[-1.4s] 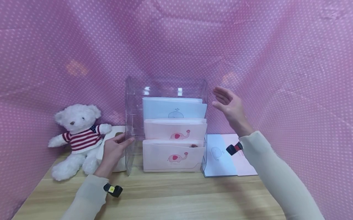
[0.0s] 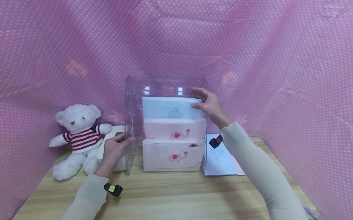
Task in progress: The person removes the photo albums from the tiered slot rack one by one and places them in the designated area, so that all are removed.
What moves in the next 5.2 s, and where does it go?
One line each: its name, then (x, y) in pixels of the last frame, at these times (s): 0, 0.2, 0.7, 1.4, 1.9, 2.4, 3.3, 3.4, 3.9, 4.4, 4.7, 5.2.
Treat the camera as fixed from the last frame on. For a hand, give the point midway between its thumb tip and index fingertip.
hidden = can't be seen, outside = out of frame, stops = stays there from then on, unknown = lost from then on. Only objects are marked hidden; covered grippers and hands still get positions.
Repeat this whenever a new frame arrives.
blue whale photo album: (173, 112) (172, 113) (170, 113) (169, 113) (174, 104) (183, 93) (199, 95) (200, 97) (199, 102) (195, 117) (189, 128) (176, 153)
right hand: (188, 98) (184, 101) (180, 104) (181, 99) (187, 91) (199, 81) (219, 84) (220, 85) (220, 92) (216, 106) (209, 117) (196, 137)

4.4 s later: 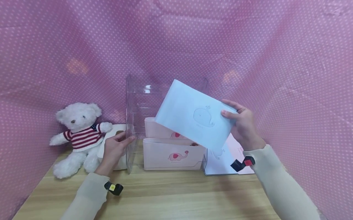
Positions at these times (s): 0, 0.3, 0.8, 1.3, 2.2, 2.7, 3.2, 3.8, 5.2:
blue whale photo album: (196, 116) (191, 128) (177, 152) (171, 168) (163, 186) (159, 191) (157, 194) (153, 201) (147, 203)
right hand: (217, 105) (211, 116) (197, 136) (188, 151) (176, 166) (173, 169) (171, 171) (165, 177) (162, 178)

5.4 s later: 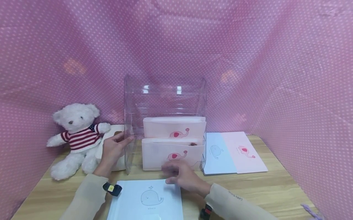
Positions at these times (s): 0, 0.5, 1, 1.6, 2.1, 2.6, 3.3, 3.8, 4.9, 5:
right hand: (161, 174) (165, 159) (177, 137) (188, 114) (194, 111) (195, 114) (189, 119) (184, 123) (185, 114) (185, 113)

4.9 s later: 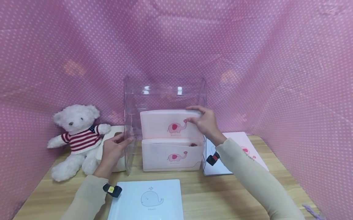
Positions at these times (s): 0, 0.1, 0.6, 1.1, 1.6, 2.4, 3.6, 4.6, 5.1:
pink elephant photo album: (172, 128) (172, 126) (176, 117) (181, 111) (190, 110) (208, 119) (221, 148) (222, 171) (220, 182)
right hand: (184, 115) (185, 113) (190, 104) (199, 97) (209, 96) (230, 105) (240, 133) (236, 154) (231, 163)

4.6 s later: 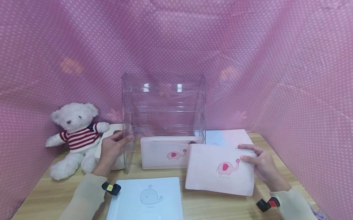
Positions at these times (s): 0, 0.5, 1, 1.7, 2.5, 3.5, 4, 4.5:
pink elephant photo album: (221, 169) (219, 180) (218, 184) (215, 194) stops
right hand: (235, 152) (231, 161) (227, 162) (222, 170) (219, 174) (223, 165) (221, 148) (215, 140)

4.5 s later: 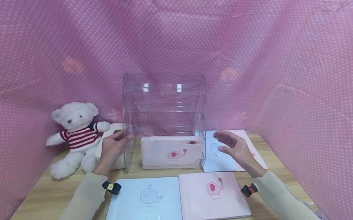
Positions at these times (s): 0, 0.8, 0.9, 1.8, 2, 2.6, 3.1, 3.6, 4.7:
pink elephant photo album: (172, 153) (172, 153) (172, 153) (169, 153) (168, 153) (165, 152) (169, 144) (184, 140) (230, 144)
right hand: (215, 141) (195, 135) (193, 135) (183, 138) (180, 140) (176, 143) (182, 132) (198, 127) (247, 131)

